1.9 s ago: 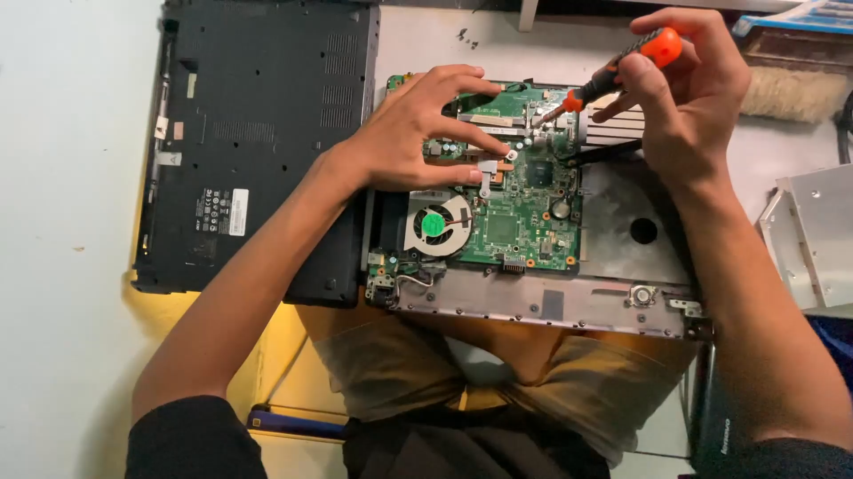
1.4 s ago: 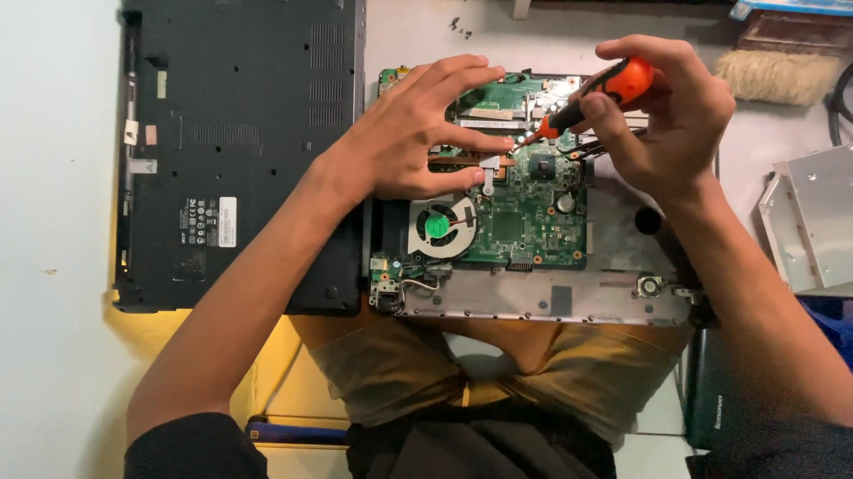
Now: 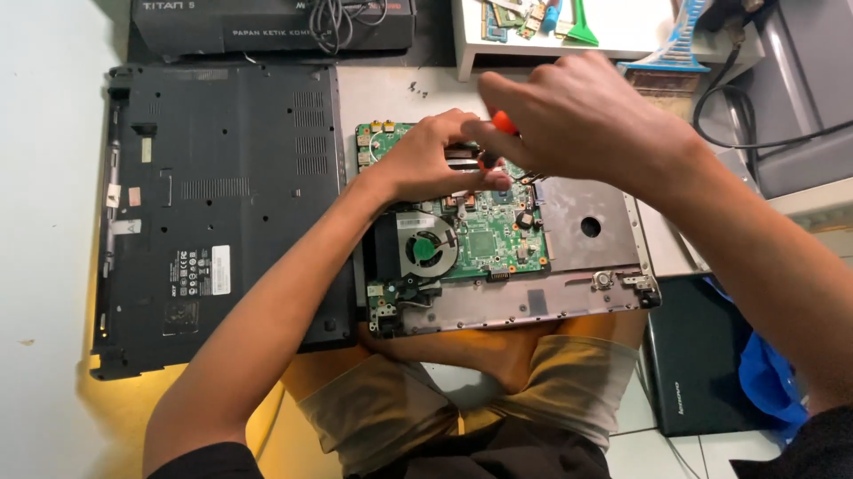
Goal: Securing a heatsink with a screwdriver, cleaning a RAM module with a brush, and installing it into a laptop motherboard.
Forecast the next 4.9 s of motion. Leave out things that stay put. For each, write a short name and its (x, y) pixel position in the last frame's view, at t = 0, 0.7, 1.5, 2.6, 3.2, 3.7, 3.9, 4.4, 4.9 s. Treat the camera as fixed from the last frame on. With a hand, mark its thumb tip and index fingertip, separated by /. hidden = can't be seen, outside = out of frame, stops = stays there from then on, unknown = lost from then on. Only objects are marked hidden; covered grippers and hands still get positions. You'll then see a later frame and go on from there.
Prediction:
orange and black screwdriver: (496, 140) (495, 142) (492, 143) (496, 153) (499, 148) (495, 139) (498, 147) (505, 145) (512, 175)
left hand: (505, 184)/(497, 164) (492, 158)/(499, 158) (493, 160)/(497, 163) (469, 161)/(495, 148) (469, 163)/(492, 156) (478, 159)/(494, 155) (469, 162)/(495, 158) (465, 153)/(497, 155) (453, 203)/(465, 203)
right hand: (469, 135)/(508, 114) (466, 146)/(478, 109) (477, 133)/(493, 113) (468, 113)/(543, 138) (480, 120)/(545, 131) (479, 158)/(493, 115) (483, 135)/(519, 123) (488, 153)/(527, 132) (495, 200)/(509, 168)

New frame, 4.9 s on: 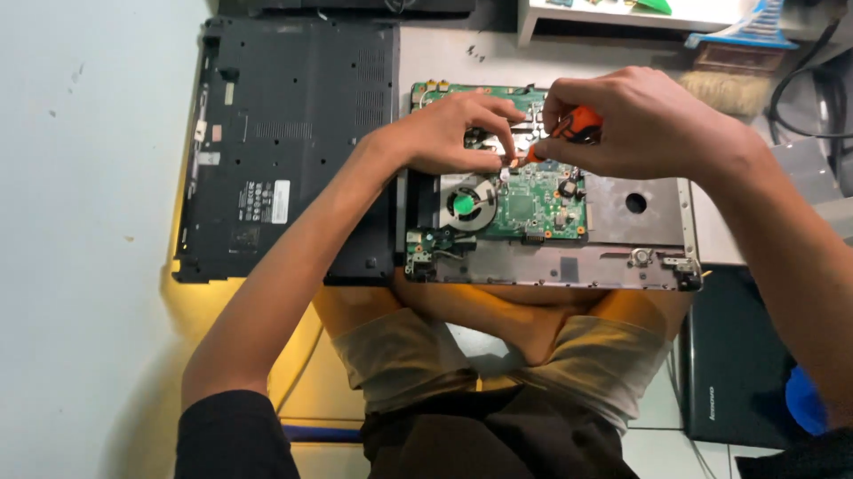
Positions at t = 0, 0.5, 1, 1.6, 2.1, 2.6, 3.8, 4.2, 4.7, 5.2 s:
orange and black screwdriver: (558, 136) (551, 145) (524, 144) (522, 134) (520, 146) (522, 151) (520, 131) (524, 134) (522, 145) (527, 133)
left hand: (496, 162)/(509, 164) (507, 171)/(509, 171) (514, 175)/(512, 165) (509, 152)/(518, 158) (508, 152)/(520, 156) (512, 178)/(519, 162) (491, 160)/(512, 165) (492, 161)/(512, 170) (496, 161)/(516, 160) (490, 158)/(511, 164)
right hand: (538, 158)/(556, 129) (533, 162)/(548, 136) (498, 117)/(556, 119) (504, 115)/(531, 121) (491, 108)/(557, 125) (487, 128)/(605, 150) (496, 132)/(526, 124) (499, 128)/(546, 133) (488, 136)/(563, 135) (512, 136)/(528, 104)

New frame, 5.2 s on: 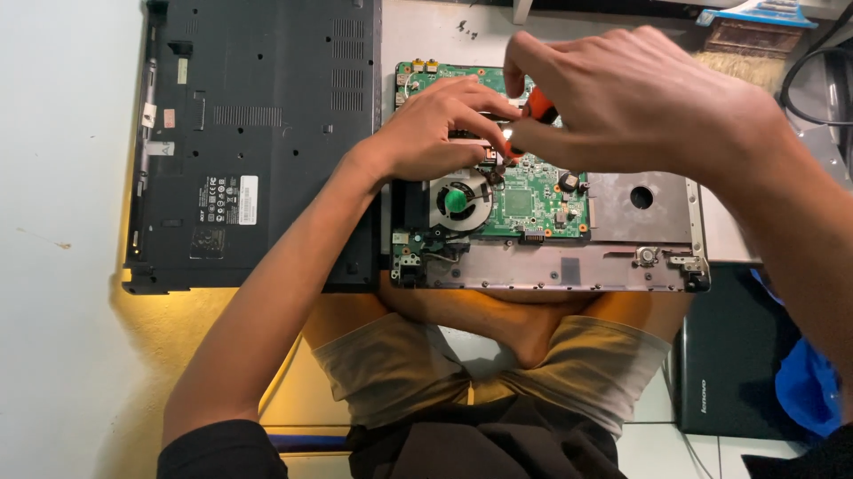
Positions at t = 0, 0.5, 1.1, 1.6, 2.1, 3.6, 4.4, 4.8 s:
orange and black screwdriver: (528, 124) (528, 140) (525, 129) (531, 138) (534, 135) (538, 92) (502, 95) (488, 92)
left hand: (484, 151)/(507, 157) (487, 152)/(511, 162) (487, 150)/(503, 161) (500, 143)/(511, 143) (476, 134)/(495, 135) (464, 108)/(469, 132) stops
right hand: (512, 127)/(529, 90) (516, 106)/(574, 127) (514, 143)/(536, 131) (513, 168)/(544, 123) (527, 161)/(551, 128) (516, 121)/(542, 87) (498, 114)/(508, 84) (458, 67)/(560, 86)

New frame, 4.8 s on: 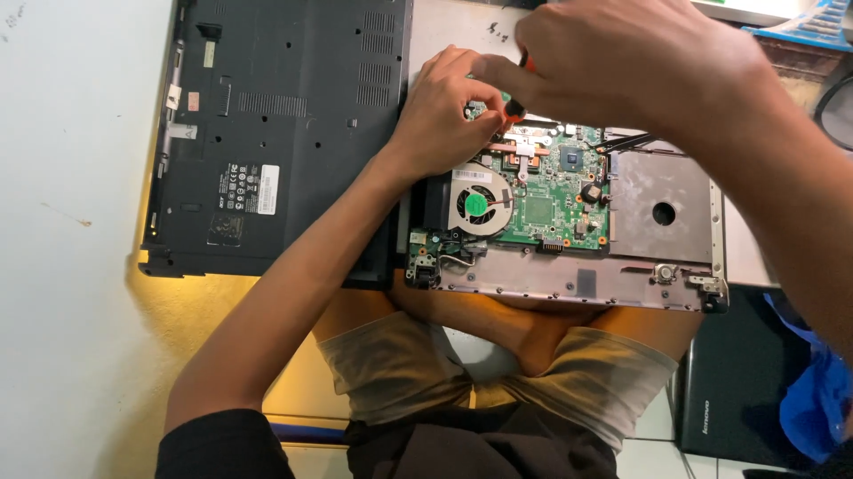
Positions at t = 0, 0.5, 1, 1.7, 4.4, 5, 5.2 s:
orange and black screwdriver: (520, 96) (528, 91) (534, 95) (536, 85) (527, 93) stops
left hand: (496, 112)/(496, 131) (494, 109)/(497, 133) (489, 109)/(494, 132) (482, 106)/(497, 127) stops
right hand: (491, 68)/(594, 94) (532, 58)/(536, 48) (504, 63)/(605, 96) (486, 103)/(546, 90) (488, 63)/(581, 68) (518, 66)/(564, 59) (491, 72)/(565, 59)

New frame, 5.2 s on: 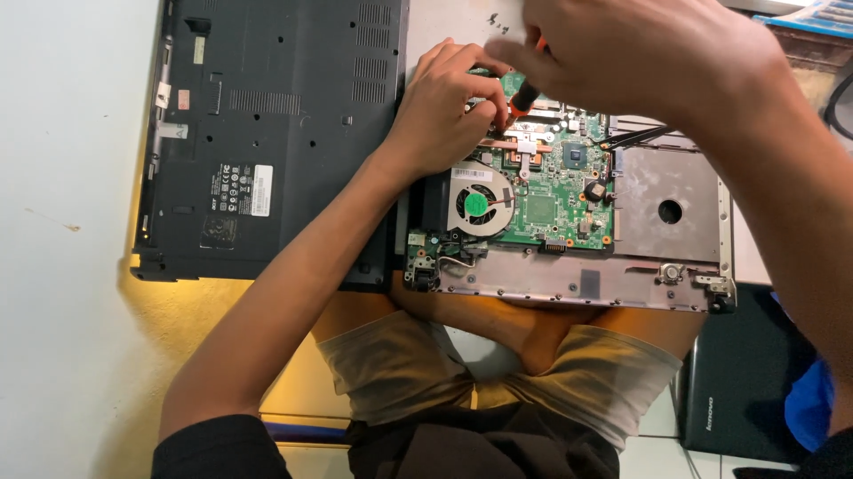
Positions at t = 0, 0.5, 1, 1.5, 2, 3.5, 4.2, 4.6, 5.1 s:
orange and black screwdriver: (529, 87) (528, 91) (520, 89) (524, 87) (548, 88) (601, 99) (577, 99) (581, 102) (578, 107)
left hand: (480, 103)/(496, 130) (481, 104)/(493, 127) (486, 107)/(494, 128) (485, 107)/(496, 131) (494, 111)/(498, 129) stops
right hand: (492, 68)/(570, 54) (520, 110)/(543, 83) (524, 93)/(569, 93) (522, 100)/(552, 91) (528, 110)/(541, 87) (595, 113)/(603, 106) (573, 115)/(594, 105) (566, 118)/(604, 115) (563, 131)/(598, 108)

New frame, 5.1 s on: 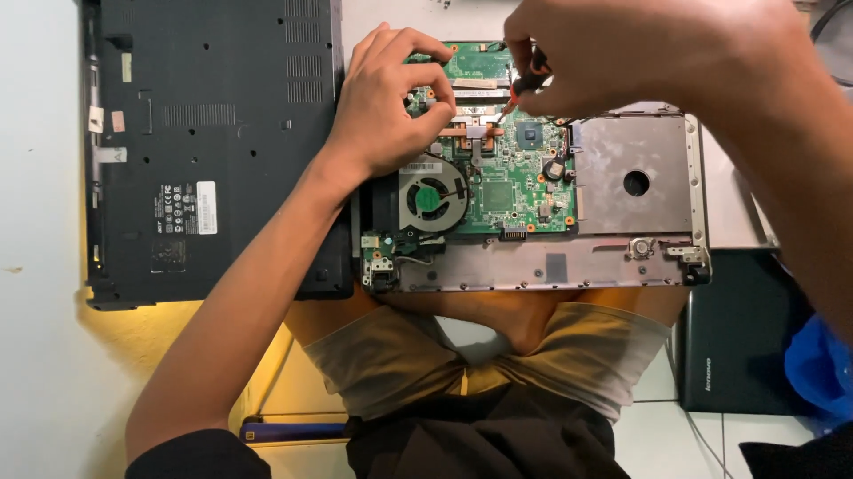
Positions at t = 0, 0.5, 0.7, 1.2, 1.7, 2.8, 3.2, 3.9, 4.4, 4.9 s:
orange and black screwdriver: (528, 80) (509, 84) (515, 78) (490, 69) (478, 75) (468, 75) (499, 58) (530, 123) (510, 128) (511, 129)
left hand: (441, 101)/(443, 113) (451, 102)/(446, 114) (447, 98)/(444, 114) (428, 91)/(444, 120) (428, 86)/(443, 117) (431, 93)/(447, 114) (452, 95)/(448, 106) (460, 119)/(450, 109) stops
right hand: (515, 108)/(549, 79) (528, 84)/(563, 83) (509, 104)/(555, 75) (468, 103)/(488, 78) (470, 100)/(466, 89) (455, 94)/(499, 81) (488, 92)/(511, 68) (517, 143)/(531, 126) (499, 155)/(519, 133) (501, 149)/(522, 126)

